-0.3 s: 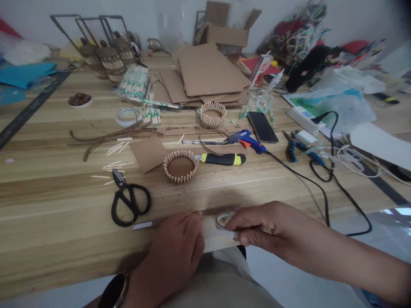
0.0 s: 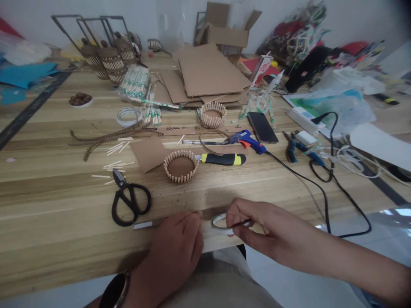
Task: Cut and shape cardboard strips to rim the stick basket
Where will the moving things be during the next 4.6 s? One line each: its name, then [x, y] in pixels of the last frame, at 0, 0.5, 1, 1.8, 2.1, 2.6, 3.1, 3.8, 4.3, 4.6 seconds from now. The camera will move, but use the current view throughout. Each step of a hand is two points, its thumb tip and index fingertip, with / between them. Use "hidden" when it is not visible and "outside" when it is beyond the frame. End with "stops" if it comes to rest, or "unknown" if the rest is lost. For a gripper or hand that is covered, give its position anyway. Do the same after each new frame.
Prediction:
thin roll of white double-sided tape: [230, 223] [238, 224] [245, 225] [243, 225] [243, 226] [242, 226] [238, 229] [239, 215] [241, 203] [253, 208]
narrow cardboard strip with white tape pieces: [161, 221] [161, 221] [161, 221] [161, 221] [161, 221] [161, 221] [168, 206] [145, 225] [142, 226] [204, 217]
left hand: [198, 228]/[205, 221] [198, 229]/[205, 220] [199, 237]/[202, 236] [200, 238]/[201, 238] [202, 237]/[202, 238] [208, 227]/[213, 214] [199, 216]/[201, 219] [209, 218]/[211, 229] [208, 208]/[205, 227] [215, 215]/[213, 233]
right hand: [234, 229]/[230, 230] [224, 227]/[224, 232] [221, 214]/[225, 218] [219, 210]/[221, 213] [219, 209]/[220, 213] [219, 208]/[220, 211] [217, 209]/[217, 215] [225, 217]/[222, 222] [232, 225]/[219, 219] [252, 241]/[234, 237]

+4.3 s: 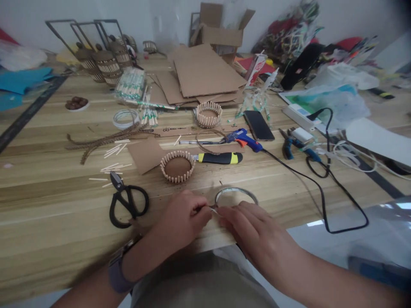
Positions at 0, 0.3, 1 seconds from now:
thin roll of white double-sided tape: [236, 201] [248, 206] [274, 193]
narrow cardboard strip with white tape pieces: [138, 227] [200, 216] [204, 198]
left hand: [205, 208]/[202, 226] [212, 214]/[209, 232] [194, 199]/[190, 222]
right hand: [228, 223]/[215, 217] [247, 238]/[230, 236] [276, 216]/[253, 209]

